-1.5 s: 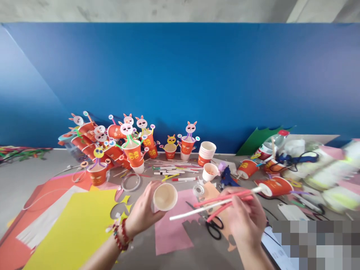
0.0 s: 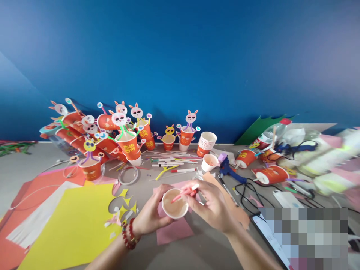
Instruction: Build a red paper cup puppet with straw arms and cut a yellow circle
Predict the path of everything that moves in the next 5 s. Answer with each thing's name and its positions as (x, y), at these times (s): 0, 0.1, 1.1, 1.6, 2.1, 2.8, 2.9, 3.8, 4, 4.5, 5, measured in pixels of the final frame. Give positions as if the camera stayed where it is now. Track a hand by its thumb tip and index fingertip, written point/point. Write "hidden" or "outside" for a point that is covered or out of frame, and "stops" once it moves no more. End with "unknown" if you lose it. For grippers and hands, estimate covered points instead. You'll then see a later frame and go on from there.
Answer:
red paper cup with gold emblem: (175, 204) (175, 205) (180, 212) (178, 211) (177, 211) (174, 206) (175, 206) (173, 204) (172, 207) (170, 204) (170, 204)
bundle of pink and white straws: (184, 194) (183, 194) (170, 194) (170, 194) (169, 196) (175, 191) (174, 190) (174, 193) (174, 193) (178, 195) (183, 198)
right hand: (185, 195)/(184, 197) (182, 195)/(181, 196) (170, 195)/(173, 197) (168, 196)/(172, 199) (167, 205)/(168, 204) (177, 204)/(177, 203) (178, 203)/(175, 203) (176, 207)/(183, 199) (174, 200)/(179, 202) (177, 200)/(180, 204) (177, 197)/(180, 198)

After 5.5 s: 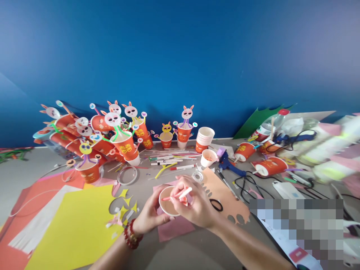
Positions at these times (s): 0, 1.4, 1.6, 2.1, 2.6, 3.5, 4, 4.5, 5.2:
red paper cup with gold emblem: (168, 202) (167, 202) (167, 201) (168, 200) (171, 199) (173, 199) (174, 203) (174, 207) (173, 198)
bundle of pink and white straws: (182, 196) (178, 197) (178, 197) (177, 197) (177, 188) (179, 182) (182, 185) (180, 187) (175, 181)
left hand: (174, 220)/(172, 189) (174, 217)/(172, 188) (176, 215)/(174, 188) (176, 215)/(174, 187) (175, 215)/(172, 187) (175, 213)/(171, 186) (173, 218)/(172, 188) (171, 222)/(173, 190) (158, 190)/(162, 192)
right hand: (174, 195)/(174, 197) (175, 199)/(176, 203) (172, 198)/(169, 201) (169, 198)/(168, 201) (171, 197)/(171, 193) (175, 183)/(181, 189) (178, 185)/(183, 191) (176, 182)/(179, 189) (175, 207)/(169, 182)

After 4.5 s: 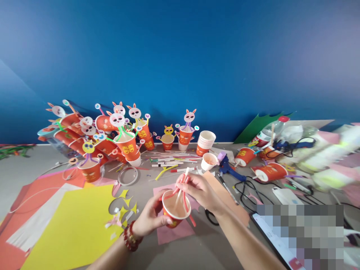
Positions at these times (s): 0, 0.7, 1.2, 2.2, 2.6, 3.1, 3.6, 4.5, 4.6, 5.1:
red paper cup with gold emblem: (175, 208) (173, 200) (177, 201) (172, 200) (178, 205) (178, 211) (176, 216) (178, 215) (178, 215) (170, 207)
bundle of pink and white straws: (182, 188) (176, 183) (175, 181) (173, 183) (185, 187) (185, 189) (182, 193) (182, 192) (182, 191) (171, 187)
left hand: (171, 223)/(174, 192) (159, 191)/(163, 193) (152, 191)/(157, 194) (171, 209)/(167, 182) (179, 216)/(179, 191) (172, 215)/(176, 194) (169, 217)/(175, 200) (173, 219)/(180, 203) (173, 218)/(179, 201) (164, 210)/(169, 192)
right hand: (178, 183)/(180, 190) (175, 209)/(170, 184) (179, 207)/(174, 182) (176, 211)/(172, 182) (185, 184)/(186, 187) (184, 185)/(184, 186) (181, 188)/(181, 191) (176, 199)/(175, 198) (175, 199)/(174, 198) (184, 186)/(183, 187)

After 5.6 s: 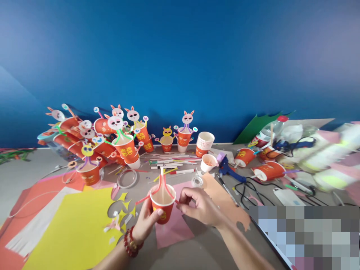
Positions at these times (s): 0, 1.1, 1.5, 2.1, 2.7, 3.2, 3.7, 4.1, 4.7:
red paper cup with gold emblem: (163, 205) (171, 212) (171, 213) (173, 216) (174, 216) (174, 214) (175, 219) (180, 227) (180, 232)
bundle of pink and white straws: (163, 185) (173, 191) (173, 189) (175, 190) (176, 190) (176, 190) (177, 193) (181, 198) (182, 203)
left hand: (159, 207)/(159, 188) (172, 215)/(173, 195) (170, 214)/(171, 196) (170, 214)/(174, 197) (171, 214)/(174, 197) (159, 205)/(171, 186) (173, 200)/(175, 195) (182, 202)/(183, 203) (184, 207)/(187, 204)
right hand: (179, 205)/(184, 208) (176, 188)/(179, 196) (175, 188)/(176, 192) (173, 191)/(177, 192) (175, 189)/(180, 191) (175, 190)/(180, 191) (175, 193)/(180, 198) (181, 201)/(183, 202) (180, 197)/(186, 203)

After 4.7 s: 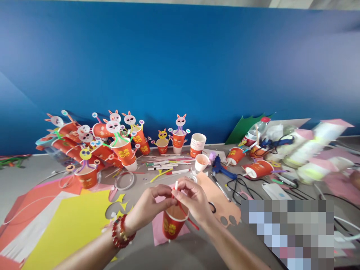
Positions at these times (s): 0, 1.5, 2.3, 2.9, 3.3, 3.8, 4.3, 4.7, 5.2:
red paper cup with gold emblem: (174, 221) (172, 230) (169, 226) (169, 225) (171, 221) (166, 223) stops
bundle of pink and white straws: (175, 195) (171, 201) (166, 199) (167, 198) (168, 196) (164, 199) stops
small clear tape roll: (192, 178) (192, 178) (192, 178) (191, 180) (188, 179) (182, 188) (181, 192) (179, 193) (179, 195)
left hand: (177, 199)/(180, 198) (177, 201)/(177, 207) (173, 198)/(173, 203) (172, 196)/(172, 197) (169, 196)/(170, 193) (178, 197)/(176, 193) (174, 195)/(175, 200) (173, 199)/(173, 205) (173, 196)/(172, 200)
right hand: (173, 190)/(179, 195) (172, 195)/(175, 196) (196, 187)/(194, 184) (194, 185)/(190, 184) (192, 186)/(191, 184) (185, 195)/(185, 194) (184, 200)/(183, 196) (181, 200)/(184, 201) (180, 204)/(185, 204)

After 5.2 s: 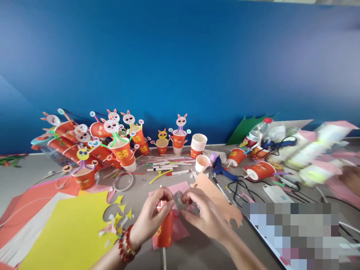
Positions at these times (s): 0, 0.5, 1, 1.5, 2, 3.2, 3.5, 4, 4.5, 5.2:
red paper cup with gold emblem: (165, 231) (165, 231) (164, 227) (170, 229) (169, 227) (166, 232) (168, 234) (168, 238) (167, 241) (171, 248)
bundle of pink and white straws: (161, 204) (161, 204) (163, 201) (166, 201) (164, 200) (163, 201) (164, 205) (166, 207) (168, 208) (172, 213)
small clear tape roll: (180, 200) (179, 197) (195, 178) stops
left hand: (173, 199)/(172, 204) (168, 194)/(170, 193) (161, 192)/(159, 185) (166, 194)/(166, 190) (164, 196)/(165, 191) (168, 198)/(171, 202) (170, 202)/(173, 204) (172, 207)/(176, 208) (174, 209)/(177, 211) (177, 213)/(181, 216)
right hand: (180, 208)/(185, 208) (182, 206)/(183, 202) (201, 185)/(198, 183) (197, 182)/(194, 181) (179, 232)/(172, 192) (172, 235)/(174, 204) (181, 224)/(187, 228) (187, 229)/(194, 234) (183, 233)/(190, 237) (174, 206)/(177, 211)

